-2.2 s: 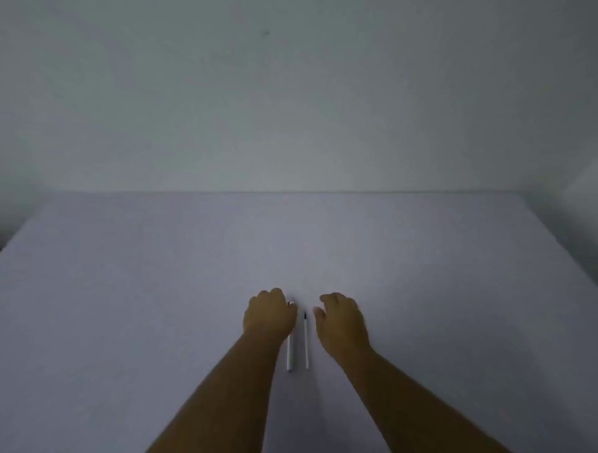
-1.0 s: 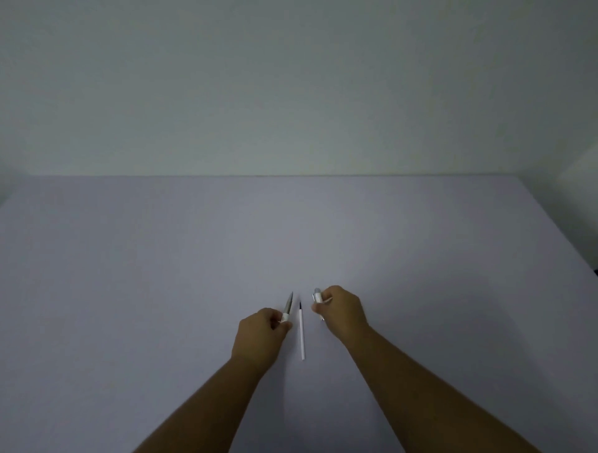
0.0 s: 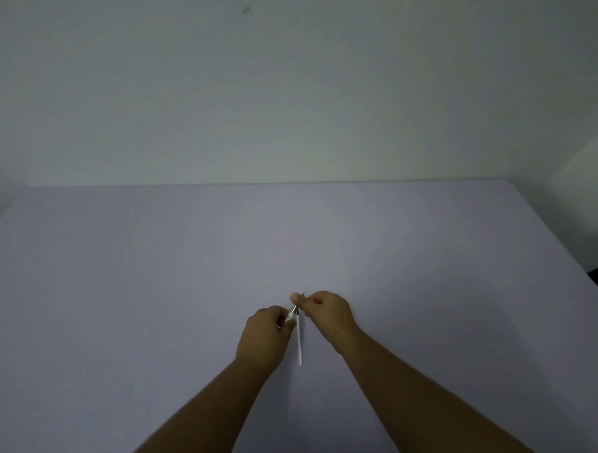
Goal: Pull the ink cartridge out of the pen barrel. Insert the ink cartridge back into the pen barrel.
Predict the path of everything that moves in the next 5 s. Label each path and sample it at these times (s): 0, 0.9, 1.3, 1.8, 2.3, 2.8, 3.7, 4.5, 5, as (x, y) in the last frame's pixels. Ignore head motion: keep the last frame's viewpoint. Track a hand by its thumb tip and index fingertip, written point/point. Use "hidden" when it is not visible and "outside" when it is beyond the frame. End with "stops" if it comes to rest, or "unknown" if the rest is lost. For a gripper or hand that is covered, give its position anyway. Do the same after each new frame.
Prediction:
silver pen tip section: (296, 307) (302, 308) (300, 309) (301, 311) (301, 312) (299, 311) (308, 291) (323, 308) (324, 311)
clear ink cartridge with dark tip: hidden hidden hidden hidden hidden hidden (303, 341) (300, 297) (304, 291)
left hand: (290, 314)/(288, 318) (296, 308)/(293, 310) (295, 310)/(292, 313) (294, 313)/(290, 317) (293, 313)/(289, 318) (292, 313)/(289, 317) (296, 312)/(298, 304) (292, 319)/(293, 313) (296, 316)/(297, 309)
right hand: (293, 292)/(305, 312) (302, 299)/(303, 301) (298, 300)/(299, 303) (300, 303)/(299, 304) (296, 298)/(302, 309) (299, 299)/(298, 301) (308, 283)/(307, 279) (327, 309)/(325, 304) (328, 300)/(326, 300)

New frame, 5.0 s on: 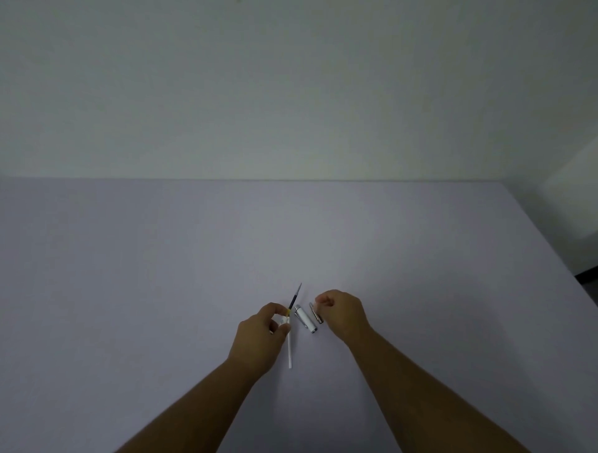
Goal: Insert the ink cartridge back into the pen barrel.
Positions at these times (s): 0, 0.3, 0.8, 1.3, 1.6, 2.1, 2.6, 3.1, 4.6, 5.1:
white pen barrel: (285, 320) (292, 317) (276, 325) (275, 327) (266, 326) (258, 338) (275, 331) (281, 325) (282, 330) (280, 324)
silver pen tip section: (316, 313) (316, 313) (316, 313) (316, 313) (316, 313) (316, 313) (316, 313) (316, 313) (303, 283) (286, 308)
clear ink cartridge with dark tip: (293, 301) (304, 303) (328, 325) (319, 331) (317, 332) (315, 335) (315, 335) (315, 335) (315, 335) hidden
white ink cartridge: (289, 343) (289, 343) (289, 343) (289, 343) (289, 343) (285, 325) (284, 309) (287, 307) (288, 315) hidden
left hand: (286, 319)/(288, 312) (297, 313)/(297, 307) (278, 325)/(277, 316) (279, 328)/(275, 326) (271, 327)/(266, 323) (264, 340)/(259, 337) (281, 333)/(278, 329) (286, 328)/(282, 323) (290, 330)/(289, 315) (287, 328)/(283, 322)
right hand: (320, 302)/(318, 302) (301, 299)/(298, 301) (325, 310)/(331, 320) (321, 312)/(335, 325) (308, 306)/(317, 317) (288, 317)/(291, 318) (286, 306)/(284, 312) (305, 283)/(305, 290) (306, 276)/(303, 282) (287, 299)/(283, 295)

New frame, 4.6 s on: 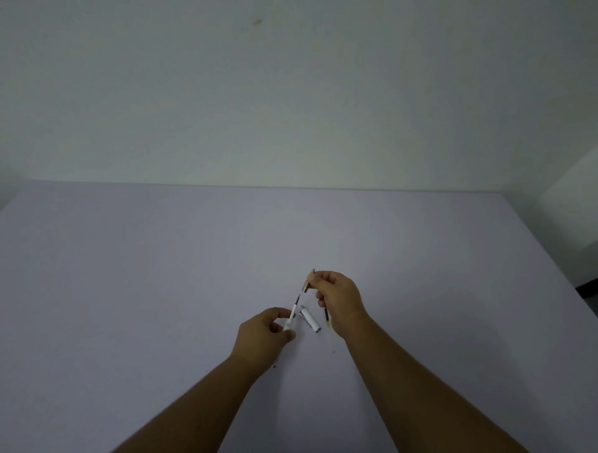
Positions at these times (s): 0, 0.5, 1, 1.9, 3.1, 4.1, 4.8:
white pen barrel: (287, 327) (285, 321) (288, 318) (289, 315) (290, 312) (289, 310) (281, 314)
silver pen tip section: (308, 282) (291, 305) (294, 306) (296, 302) (296, 301) (295, 298) (287, 297)
left hand: (294, 327)/(294, 313) (292, 325)/(289, 319) (292, 320)/(291, 319) (294, 318)/(292, 316) (295, 316)/(292, 315) (296, 313)/(292, 312) (290, 318)/(284, 316)
right hand: (311, 276)/(308, 282) (293, 296)/(289, 292) (284, 294)/(296, 300) (282, 285)/(300, 302) (284, 289)/(297, 301) (291, 290)/(294, 294) (309, 292)/(314, 304)

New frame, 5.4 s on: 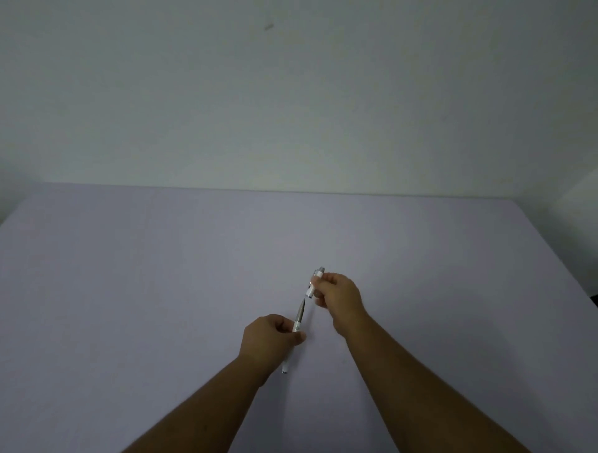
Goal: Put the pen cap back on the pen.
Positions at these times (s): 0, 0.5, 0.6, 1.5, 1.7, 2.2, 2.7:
white pen cap with clip: (315, 282) (305, 299) (305, 301) (297, 304) stops
clear ink cartridge with dark tip: hidden hidden hidden (335, 318) (329, 321) (315, 323) (314, 324)
right hand: (313, 278)/(309, 286) (300, 295)/(300, 300) (298, 298)/(299, 303) (337, 320)/(342, 320) (333, 325)/(334, 324) (317, 325)/(320, 325) (313, 324)/(318, 325)

